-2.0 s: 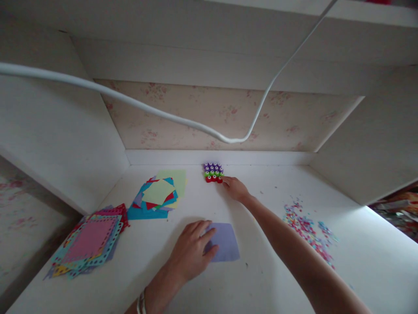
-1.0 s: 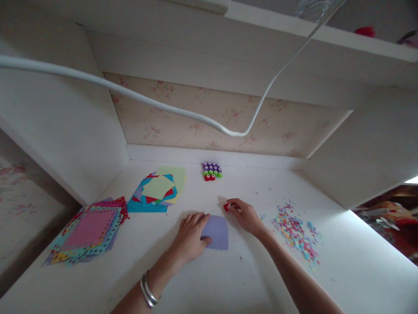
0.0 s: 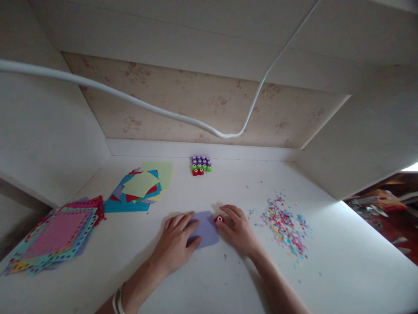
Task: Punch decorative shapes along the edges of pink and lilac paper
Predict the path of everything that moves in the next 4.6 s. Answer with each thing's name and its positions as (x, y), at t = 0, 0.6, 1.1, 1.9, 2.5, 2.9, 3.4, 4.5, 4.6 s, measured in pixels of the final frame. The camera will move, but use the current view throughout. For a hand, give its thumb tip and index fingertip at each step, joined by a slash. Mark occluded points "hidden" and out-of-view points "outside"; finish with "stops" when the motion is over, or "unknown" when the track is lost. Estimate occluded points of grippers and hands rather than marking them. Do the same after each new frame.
lilac paper square: (204, 229) (204, 229) (207, 231) (208, 238) (205, 242) (203, 244) (200, 250) stops
red craft punch: (219, 221) (202, 237) (181, 222) (185, 224) (188, 227) (188, 228) (189, 226) stops
left hand: (198, 238)/(200, 223) (203, 241)/(209, 226) (185, 231)/(187, 218) (186, 228)/(188, 219) (187, 233)/(191, 222) (186, 233)/(190, 223) (187, 230)/(190, 222) (187, 229)/(190, 218) (188, 224)/(191, 219)
right hand: (220, 219)/(218, 211) (204, 238)/(203, 223) (212, 228)/(210, 218) (211, 228)/(210, 220) (208, 234)/(206, 224) (209, 243)/(202, 230) stops

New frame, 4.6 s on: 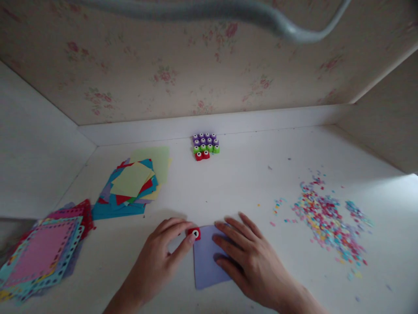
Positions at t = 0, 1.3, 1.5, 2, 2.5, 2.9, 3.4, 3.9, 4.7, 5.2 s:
lilac paper square: (213, 256) (214, 268) (213, 265) (223, 268) (231, 263) (231, 265) (236, 272) (241, 268) (240, 266) (226, 283)
red craft punch: (194, 234) (193, 242) (190, 243) (198, 248) (208, 253) (205, 252) (209, 261) (201, 253) (200, 246) (209, 248)
left hand: (192, 235)/(196, 226) (195, 231)/(192, 238) (191, 234)/(191, 238) (197, 250)/(207, 238) (208, 254)/(214, 241) (205, 253)/(212, 240) (208, 263)/(216, 250) (203, 259)/(205, 239) (201, 253)/(201, 230) (196, 250)/(200, 233)
right hand: (222, 260)/(211, 240) (221, 274)/(213, 251) (220, 272)/(212, 249) (223, 251)/(219, 229) (234, 241)/(227, 231) (234, 241)/(228, 231) (236, 242)/(230, 236) (242, 240)/(237, 231) (241, 241)/(237, 226) (225, 256)/(221, 246)

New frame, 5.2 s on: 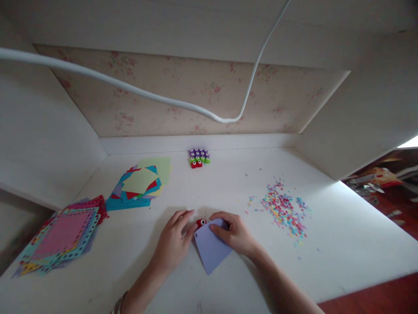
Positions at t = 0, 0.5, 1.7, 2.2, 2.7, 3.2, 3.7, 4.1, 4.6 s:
lilac paper square: (213, 245) (202, 236) (195, 238) (201, 254) (198, 260) (198, 262) (200, 263) (191, 236) (193, 224)
red craft punch: (201, 223) hidden (250, 184) stops
left hand: (192, 225)/(195, 214) (192, 227)/(192, 221) (186, 225)/(186, 221) (192, 233)/(194, 224) (195, 235)/(197, 226) (195, 238)/(198, 223) (196, 240)/(199, 221) (188, 224)/(189, 221) (185, 223)/(185, 212)
right hand: (212, 227)/(210, 223) (213, 210)/(207, 210) (247, 184)/(248, 179) (196, 228)/(189, 225) (195, 232)/(187, 229) (194, 231)/(192, 235) (194, 224)/(193, 228) (243, 204)/(242, 206) (285, 201)/(280, 202)

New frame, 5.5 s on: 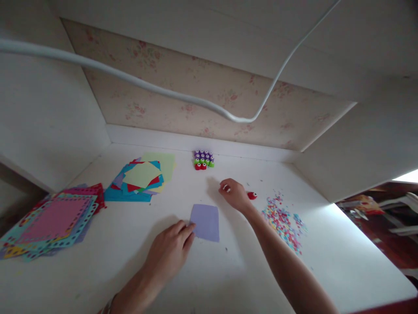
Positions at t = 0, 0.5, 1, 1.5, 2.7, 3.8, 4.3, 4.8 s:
lilac paper square: (204, 222) (206, 224) (206, 224) (214, 223) (210, 219) (208, 224) (206, 229) (204, 233)
red craft punch: (203, 167) (203, 167) (189, 221) (197, 225) (190, 220) (191, 220) (191, 219) (192, 216)
left hand: (191, 233)/(196, 226) (187, 234)/(199, 225) (191, 226)/(194, 213) (192, 231)/(199, 221) (186, 226)/(190, 215) (188, 227)/(193, 215) (190, 225)/(193, 216) (191, 223)/(194, 214)
right hand: (223, 190)/(220, 190) (203, 167)/(202, 167) (194, 221)/(191, 212) (214, 223)/(213, 209) (216, 221)/(214, 218) (214, 226)/(211, 223) (211, 239)/(205, 226) (209, 243)/(204, 227)

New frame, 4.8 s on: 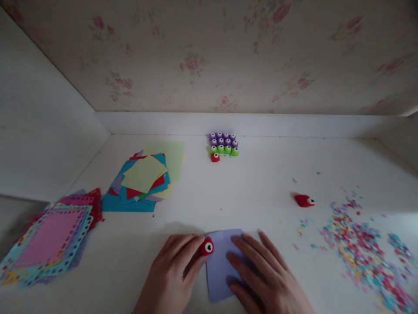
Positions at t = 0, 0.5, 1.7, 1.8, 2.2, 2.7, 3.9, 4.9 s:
lilac paper square: (226, 264) (226, 264) (229, 277) (232, 279) (237, 287) (259, 299) (255, 290) (255, 290)
red craft punch: (206, 247) (206, 246) (203, 254) (205, 253) (211, 254) (216, 268) (300, 269) (307, 201)
left hand: (205, 255)/(209, 240) (205, 253)/(206, 235) (204, 256)/(209, 251) (206, 260)/(210, 248) (207, 262)/(213, 250) (210, 272)/(219, 259) (233, 310)/(235, 286) (223, 288)/(233, 286)
right hand: (235, 283)/(226, 258) (236, 284)/(226, 259) (237, 298)/(228, 269) (239, 288)/(230, 259) (245, 267)/(244, 238) (253, 266)/(247, 246) (307, 282)/(300, 255) (334, 199)/(317, 198)

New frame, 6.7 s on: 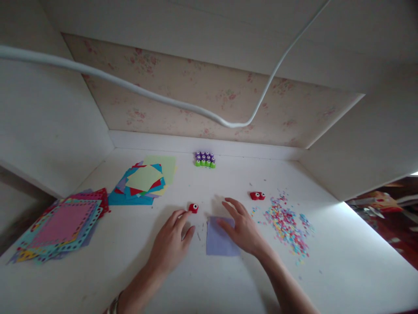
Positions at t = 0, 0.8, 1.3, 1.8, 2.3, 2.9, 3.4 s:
lilac paper square: (223, 236) (228, 219) (220, 221) (217, 225) (215, 227) (214, 230) (214, 232)
red craft punch: (193, 208) (198, 221) (199, 221) (201, 223) stops
left hand: (191, 225)/(193, 212) (197, 225)/(199, 216) (198, 227)/(202, 217) (201, 227)/(204, 219) stops
right hand: (218, 220)/(219, 204) (231, 219)/(233, 212) (223, 216)/(229, 204) (221, 224)/(225, 207) (220, 240)/(213, 226) (221, 243)/(213, 227) (222, 241)/(215, 229)

